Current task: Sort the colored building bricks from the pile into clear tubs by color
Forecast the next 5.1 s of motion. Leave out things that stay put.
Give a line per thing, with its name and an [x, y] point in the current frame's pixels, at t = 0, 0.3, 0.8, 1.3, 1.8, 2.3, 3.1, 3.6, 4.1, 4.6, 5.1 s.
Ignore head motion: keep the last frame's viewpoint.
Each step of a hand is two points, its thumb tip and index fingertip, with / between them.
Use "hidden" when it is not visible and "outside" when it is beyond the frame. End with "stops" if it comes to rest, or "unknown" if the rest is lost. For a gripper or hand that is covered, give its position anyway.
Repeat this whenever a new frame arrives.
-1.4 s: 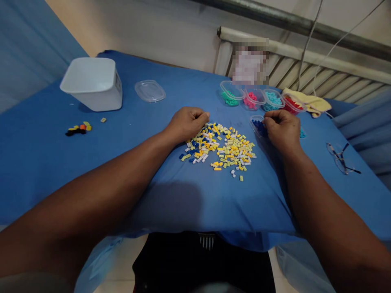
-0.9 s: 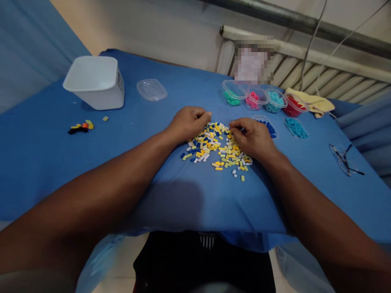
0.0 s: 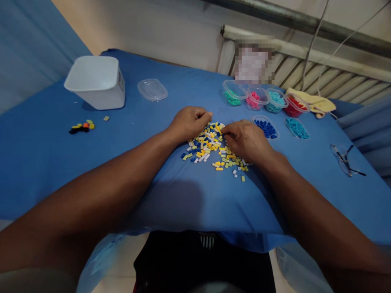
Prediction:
small dark blue brick: hidden hidden hidden hidden hidden [218, 138] [225, 133] [262, 118] hidden hidden hidden
right hand: [227, 136]/[220, 135] [228, 135]/[220, 133] [219, 134]/[213, 134] [224, 139]/[217, 138] [227, 140]/[219, 138] [226, 143]/[219, 141] [226, 138]/[224, 134] [263, 119]/[260, 115] [274, 118]/[271, 115] [248, 125]/[243, 122] [222, 128]/[215, 126]

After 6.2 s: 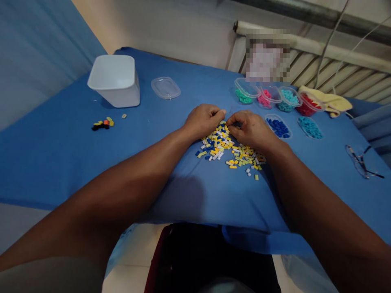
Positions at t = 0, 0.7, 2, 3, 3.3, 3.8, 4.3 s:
pile of mixed yellow, white and blue bricks: [232, 148] [232, 148] [246, 145] [233, 146] stops
left hand: [224, 113]/[213, 123] [226, 121]/[226, 124] [250, 142]/[239, 123] [233, 103]/[227, 108] [220, 87]/[218, 106] [223, 98]/[230, 105] [210, 110]/[213, 113]
right hand: [230, 127]/[226, 128] [233, 129]/[231, 130] [284, 122]/[279, 117] [249, 130]/[242, 129] [244, 128]/[238, 127] [238, 128]/[235, 130] [274, 112]/[272, 113]

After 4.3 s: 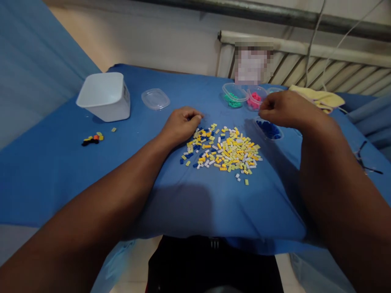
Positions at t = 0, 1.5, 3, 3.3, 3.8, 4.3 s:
right hand: [264, 114]/[262, 116] [220, 133]/[217, 133] [255, 106]/[250, 104] [209, 129]/[201, 128] [211, 130]/[206, 131] [212, 130]/[210, 131]

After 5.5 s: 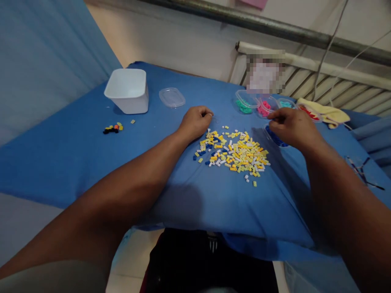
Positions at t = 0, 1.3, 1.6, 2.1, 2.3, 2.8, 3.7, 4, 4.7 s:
small dark blue brick: hidden hidden hidden hidden hidden [220, 130] [250, 144] [282, 127] hidden
left hand: [209, 116]/[213, 117] [211, 141]/[217, 140] [209, 135]/[215, 136] [209, 133]/[215, 133] [209, 133]/[216, 135] [217, 133]/[222, 133] [249, 147]/[252, 143] [232, 126]/[234, 125] [214, 128]/[218, 128]
right hand: [272, 123]/[266, 118] [268, 148]/[265, 147] [266, 148]/[262, 147] [266, 148]/[262, 147] [265, 149]/[261, 148] [262, 148]/[258, 146] [249, 144]/[253, 142] [282, 128]/[283, 126] [283, 131]/[280, 127]

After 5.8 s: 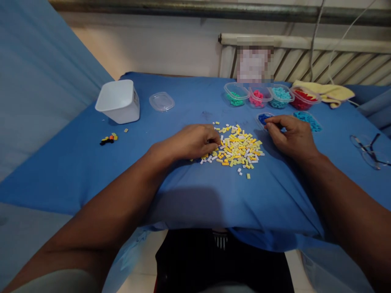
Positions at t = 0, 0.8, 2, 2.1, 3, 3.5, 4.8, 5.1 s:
small dark blue brick: [219, 146] [228, 143] hidden hidden hidden hidden hidden hidden
left hand: [214, 145]/[219, 147] [222, 147]/[227, 146] [214, 120]/[216, 118] [212, 119]/[213, 117] [198, 146]/[206, 148] [204, 144]/[210, 146] [232, 148]/[236, 146] [236, 150]/[235, 151]
right hand: [268, 126]/[263, 124] [239, 146]/[234, 142] [272, 122]/[270, 119] [274, 123]/[273, 119] [283, 121]/[280, 122] [256, 135]/[252, 136] [278, 122]/[279, 119] [275, 126]/[274, 122]

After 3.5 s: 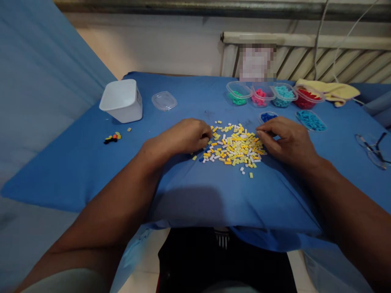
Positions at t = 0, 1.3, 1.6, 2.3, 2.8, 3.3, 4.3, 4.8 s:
left hand: [206, 142]/[212, 145] [235, 147]/[238, 145] [238, 149]/[237, 150] [253, 144]/[242, 147] [229, 120]/[227, 124] [203, 142]/[206, 143] [216, 147]/[215, 150] [242, 141]/[236, 145]
right hand: [259, 133]/[255, 135] [281, 121]/[282, 118] [278, 124]/[277, 120] [246, 144]/[242, 145] [281, 115]/[279, 113] [286, 117]/[283, 114] [255, 133]/[250, 134] [242, 143]/[240, 143]

